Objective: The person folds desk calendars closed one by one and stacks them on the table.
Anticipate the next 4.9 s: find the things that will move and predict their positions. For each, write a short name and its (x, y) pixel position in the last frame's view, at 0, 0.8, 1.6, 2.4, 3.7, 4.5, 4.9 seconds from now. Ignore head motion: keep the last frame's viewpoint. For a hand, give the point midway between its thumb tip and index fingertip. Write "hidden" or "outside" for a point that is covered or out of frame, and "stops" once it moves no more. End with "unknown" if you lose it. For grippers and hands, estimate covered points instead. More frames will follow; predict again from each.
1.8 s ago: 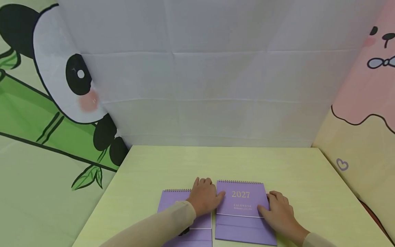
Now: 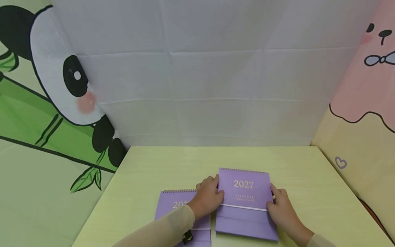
purple 2027 desk calendar: (246, 203) (240, 200) (228, 202) (212, 205) (188, 218) (184, 219) (184, 219)
left hand: (215, 181) (208, 178) (197, 180) (183, 184) (163, 197) (161, 200) (161, 202)
right hand: (264, 192) (259, 188) (247, 189) (231, 191) (207, 203) (204, 205) (204, 205)

